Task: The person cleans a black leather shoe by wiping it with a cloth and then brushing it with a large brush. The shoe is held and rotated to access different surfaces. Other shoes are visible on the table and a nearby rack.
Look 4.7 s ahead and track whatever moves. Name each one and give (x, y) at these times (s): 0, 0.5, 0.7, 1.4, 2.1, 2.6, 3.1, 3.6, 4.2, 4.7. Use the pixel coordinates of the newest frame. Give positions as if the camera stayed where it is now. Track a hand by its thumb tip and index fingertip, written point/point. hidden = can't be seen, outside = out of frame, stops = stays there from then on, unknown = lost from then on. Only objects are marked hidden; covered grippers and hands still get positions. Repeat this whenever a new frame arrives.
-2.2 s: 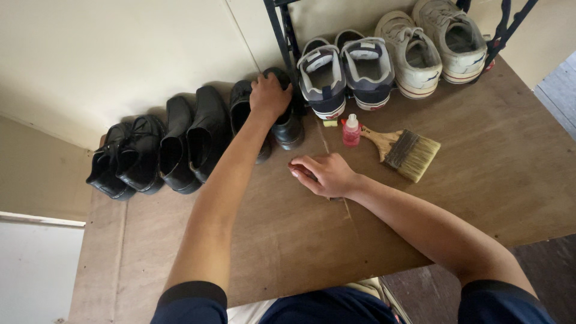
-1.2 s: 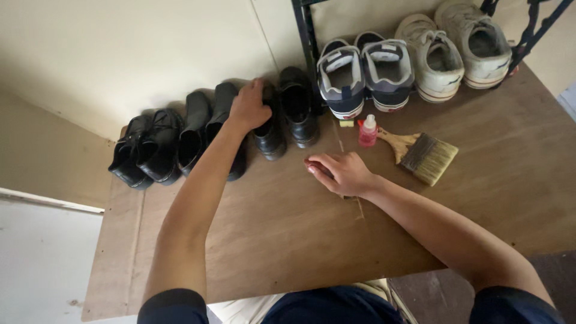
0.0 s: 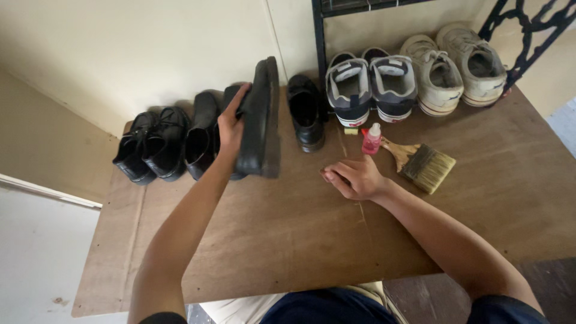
black leather lace-up shoe: (259, 119) (274, 172) (281, 182) (285, 190) (263, 195) (267, 178) (261, 198) (264, 188) (270, 192) (270, 189)
wide paintbrush with orange-tipped handle: (414, 161) (414, 161) (414, 161) (411, 167) (427, 166) (318, 221) (340, 187) (330, 223) (342, 211) (340, 198)
left hand: (247, 113)/(248, 81) (278, 166)/(273, 142) (283, 176)/(281, 153) (289, 182)/(292, 159) (285, 181)/(289, 156) (291, 183)/(288, 155) (289, 177)/(290, 156) (292, 184)/(292, 159) (275, 184)/(282, 157) (275, 180)/(281, 160)
right hand: (326, 174)/(327, 173) (332, 194)/(327, 178) (339, 187)/(335, 171) (387, 152)/(404, 145) (386, 154)/(394, 140) (304, 229)/(298, 212) (320, 180)/(316, 175) (311, 221)/(306, 221) (324, 212)/(319, 204) (325, 196)/(318, 190)

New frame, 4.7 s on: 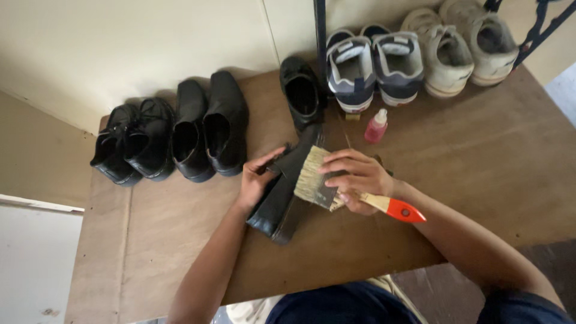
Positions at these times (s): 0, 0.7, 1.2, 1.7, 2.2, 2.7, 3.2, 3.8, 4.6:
black leather lace-up shoe: (284, 186) (285, 191) (289, 192) (294, 189) (296, 192) stops
wide paintbrush with orange-tipped handle: (349, 190) (358, 175) (355, 165) (340, 184) (347, 165) (359, 142) (348, 159) (334, 165) (331, 176)
left hand: (278, 173)/(283, 151) (283, 180)/(285, 149) (283, 180)/(277, 141) (288, 180)/(291, 157) (287, 183)/(295, 158) (288, 184)/(297, 161) (288, 181)/(295, 159) (288, 179)/(295, 157) (285, 181)/(289, 148)
right hand: (340, 190)/(332, 183) (352, 173)/(344, 158) (343, 175)/(341, 149) (325, 205)/(316, 188) (334, 160)/(332, 142) (339, 157)/(339, 144) (332, 177)/(326, 160) (328, 170)/(324, 152) (325, 175)/(324, 151)

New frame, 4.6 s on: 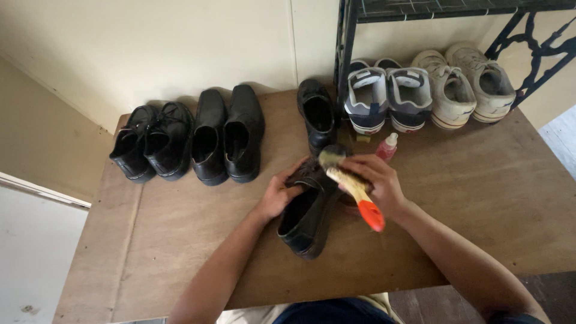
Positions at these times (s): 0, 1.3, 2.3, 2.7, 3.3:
wide paintbrush with orange-tipped handle: (350, 186) (355, 215) (357, 201) (367, 167) (367, 182)
left hand: (301, 190)/(307, 159) (300, 188)/(308, 168) (301, 191)/(309, 171) stops
right hand: (342, 186)/(343, 163) (329, 225)/(319, 210) (335, 216)/(328, 198) (352, 161)/(353, 146) (343, 194)/(342, 178)

